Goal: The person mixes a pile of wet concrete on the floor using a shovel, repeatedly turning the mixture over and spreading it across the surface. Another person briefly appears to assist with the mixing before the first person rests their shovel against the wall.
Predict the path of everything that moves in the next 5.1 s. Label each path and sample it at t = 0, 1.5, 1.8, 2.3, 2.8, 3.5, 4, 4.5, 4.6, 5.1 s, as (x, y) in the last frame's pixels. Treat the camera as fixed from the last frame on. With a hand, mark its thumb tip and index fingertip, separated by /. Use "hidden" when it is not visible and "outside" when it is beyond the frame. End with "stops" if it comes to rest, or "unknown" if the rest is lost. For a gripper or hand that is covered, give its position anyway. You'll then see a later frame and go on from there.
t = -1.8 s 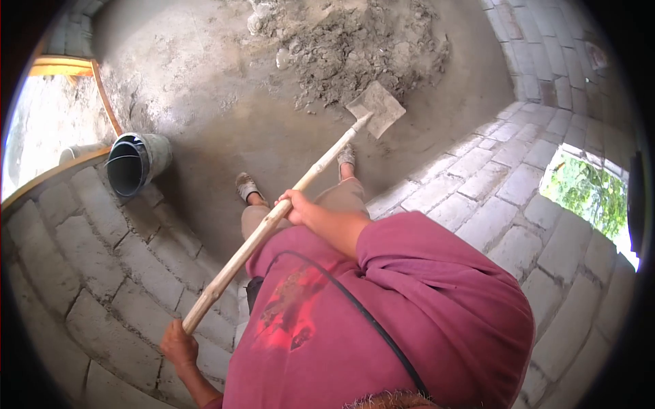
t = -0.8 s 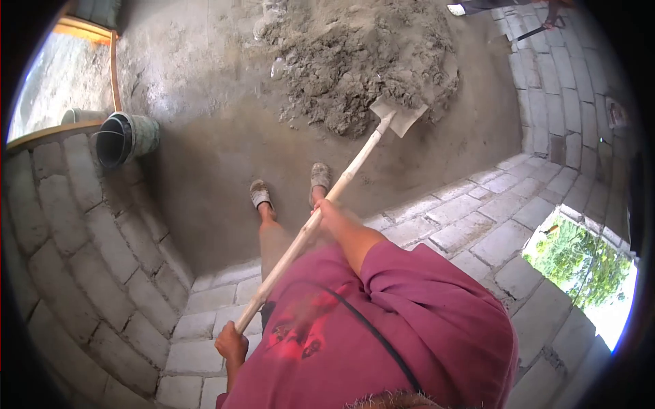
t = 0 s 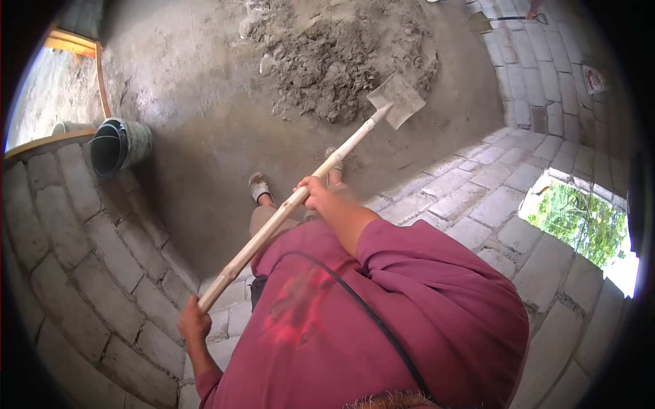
shovel with long wooden handle: (319, 173) (396, 139) (420, 156) (363, 138) (381, 143) (328, 146) (384, 139) (361, 140) (339, 139) (334, 139)
left hand: (200, 314)/(197, 306) (290, 288)/(286, 279) (268, 280)/(263, 268) (225, 219)/(223, 213) (192, 200)/(191, 193) (176, 199)/(173, 194) (197, 167)/(194, 162) (205, 178)/(201, 172) (196, 192)/(193, 188) (140, 168)/(140, 169)
right hand: (299, 182)/(300, 183) (374, 150)/(385, 149) (400, 157)/(404, 160) (338, 141)/(338, 145) (362, 138)/(363, 141) (304, 145)/(304, 148) (369, 129)/(366, 132) (349, 134)/(346, 139) (322, 137)/(320, 143) (317, 134)/(312, 139)

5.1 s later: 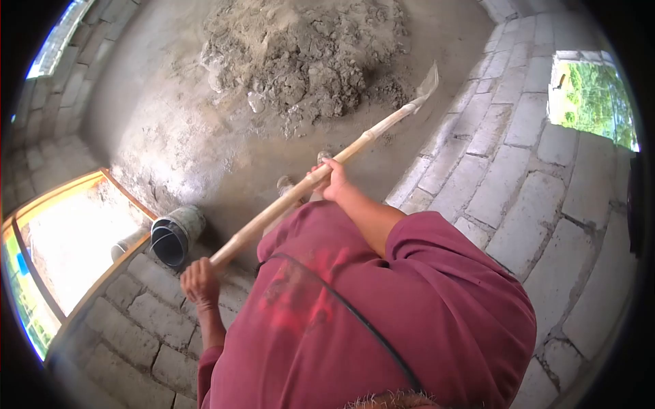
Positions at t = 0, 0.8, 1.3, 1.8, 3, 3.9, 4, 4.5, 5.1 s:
shovel with long wooden handle: (338, 160) (390, 157) (355, 157) (313, 211) (254, 405) (272, 344) (272, 341) (260, 316) (247, 349)
left hand: (206, 266)/(207, 266) (260, 253)/(254, 250) (271, 265)/(267, 266) (177, 359)/(176, 357) outside unknown
right hand: (324, 158)/(323, 163) (372, 160)/(376, 159) (340, 162)/(340, 165) (288, 213)/(288, 221) (395, 215)/(392, 217) (423, 237)/(423, 238) (421, 236)/(420, 235) (427, 230)/(427, 230) (414, 238)/(414, 239)

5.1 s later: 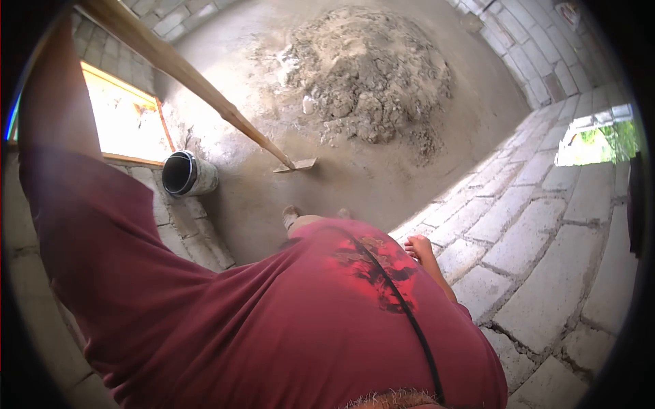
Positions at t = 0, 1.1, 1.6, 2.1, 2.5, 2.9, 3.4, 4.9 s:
shovel with long wooden handle: (229, 112) (227, 105) (225, 100) (221, 98) (197, 101) (146, 102) (117, 117) (143, 38)
left hand: outside outside outside outside outside (87, 13)/(90, 18) (65, 57)/(69, 56) outside
right hand: (408, 237)/(408, 240) (406, 239)/(406, 242) (404, 238)/(404, 241) (401, 239)/(400, 243) (387, 242)/(387, 245) (361, 236)/(360, 240) (333, 204)/(333, 208) (307, 184)/(306, 187)

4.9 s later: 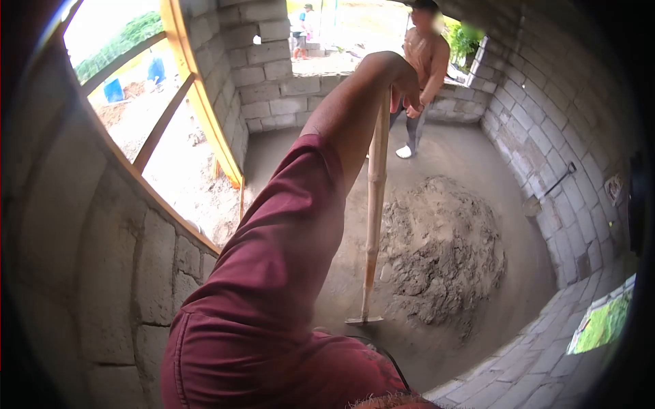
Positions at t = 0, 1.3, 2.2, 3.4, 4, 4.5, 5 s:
shovel with long wooden handle: (375, 215) (426, 269) (447, 311) (441, 324) (429, 315) (415, 325) (396, 284)
left hand: (413, 110)/(402, 106) (487, 135)/(476, 131) (534, 192)/(517, 179) (546, 226)/(530, 201) (524, 213)/(507, 185) (503, 208)/(486, 181) (462, 153)/(442, 136)
right hand: (397, 373)/(394, 375) outside outside outside outside outside outside/(392, 406)

